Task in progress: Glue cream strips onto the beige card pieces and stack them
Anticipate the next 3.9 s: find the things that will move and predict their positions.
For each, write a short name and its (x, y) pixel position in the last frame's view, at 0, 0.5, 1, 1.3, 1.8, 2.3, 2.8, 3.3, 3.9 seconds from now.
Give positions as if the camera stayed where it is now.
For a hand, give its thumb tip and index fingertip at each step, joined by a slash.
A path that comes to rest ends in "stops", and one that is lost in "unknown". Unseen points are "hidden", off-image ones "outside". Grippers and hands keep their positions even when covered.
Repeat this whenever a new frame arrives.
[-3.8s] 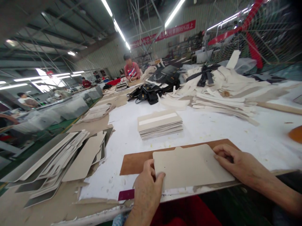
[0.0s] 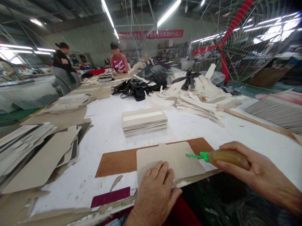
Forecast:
glue bottle with green nozzle: (226, 159) (216, 152) (221, 152) (215, 150) (218, 153) (221, 155) (220, 151) (199, 154) (175, 158)
right hand: (217, 161)/(219, 154) (207, 154)/(208, 148) (212, 153)/(212, 147) (207, 151)/(208, 147) (208, 154)/(208, 147) (210, 155)/(213, 152) (210, 150)/(211, 148) unknown

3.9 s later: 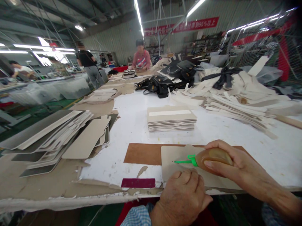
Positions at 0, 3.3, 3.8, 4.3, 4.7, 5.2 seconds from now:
glue bottle with green nozzle: (212, 159) hidden hidden outside stops
cream strip: hidden (180, 100) (182, 97) (204, 142) (205, 182) (196, 164)
right hand: (203, 160)/(206, 156) (188, 108)/(189, 105) (191, 100)/(194, 99) (236, 137)/(232, 145) (240, 181)/(232, 184) (227, 160)/(224, 164)

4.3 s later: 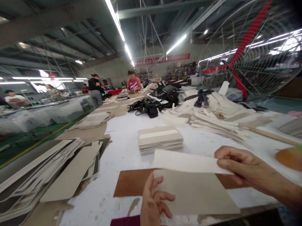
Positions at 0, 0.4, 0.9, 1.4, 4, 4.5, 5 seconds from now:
cream strip: (191, 163) (199, 211) (190, 188) (186, 186) (189, 186) stops
right hand: (213, 157)/(216, 163) (230, 204)/(227, 208) (217, 180)/(217, 184) (214, 180)/(218, 184) unknown

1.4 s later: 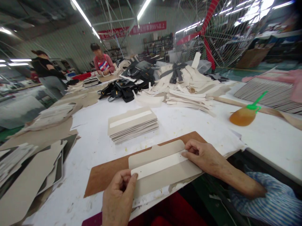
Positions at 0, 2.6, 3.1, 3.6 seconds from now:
left hand: (135, 172)/(132, 175) (133, 173)/(136, 179) (132, 175)/(135, 178) (141, 183)/(146, 168)

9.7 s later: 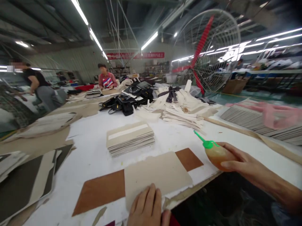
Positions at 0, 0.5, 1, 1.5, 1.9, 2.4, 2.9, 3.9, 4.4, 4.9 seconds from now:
glue bottle with green nozzle: (219, 155) (210, 165) (207, 165) (202, 162) (196, 160) (196, 157) (197, 159) (193, 155) (197, 160) (186, 163)
right hand: (218, 157)/(211, 147) (208, 166)/(208, 157) (201, 167)/(203, 158) (194, 164)/(197, 157) (189, 161)/(193, 157) (190, 157)/(192, 154) (190, 160)/(193, 156) (187, 157)/(189, 153) (190, 161)/(192, 158) (182, 159)/(183, 155)

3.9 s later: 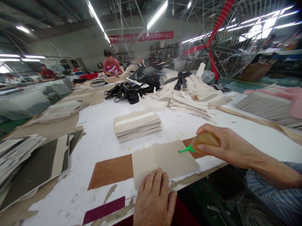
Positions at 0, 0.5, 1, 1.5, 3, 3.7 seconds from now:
glue bottle with green nozzle: (205, 143) (209, 147) (192, 153) (163, 158) (153, 159) (234, 136)
left hand: (173, 191)/(167, 175) (173, 190)/(167, 175) (177, 192)/(168, 176) (178, 192)/(168, 176) (178, 193)/(168, 176) (170, 189)/(166, 175)
right hand: (197, 144)/(198, 141) (200, 148)/(201, 146) (191, 147)/(192, 143) (165, 155)/(169, 149) (156, 158)/(157, 153) (236, 127)/(231, 128)

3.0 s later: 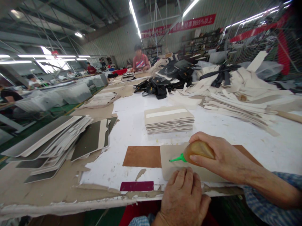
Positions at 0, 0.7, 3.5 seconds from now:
glue bottle with green nozzle: (198, 152) outside outside
left hand: (211, 196)/(198, 176) (201, 189)/(195, 174) unknown
right hand: (191, 154)/(190, 149) outside (207, 135)/(214, 145)

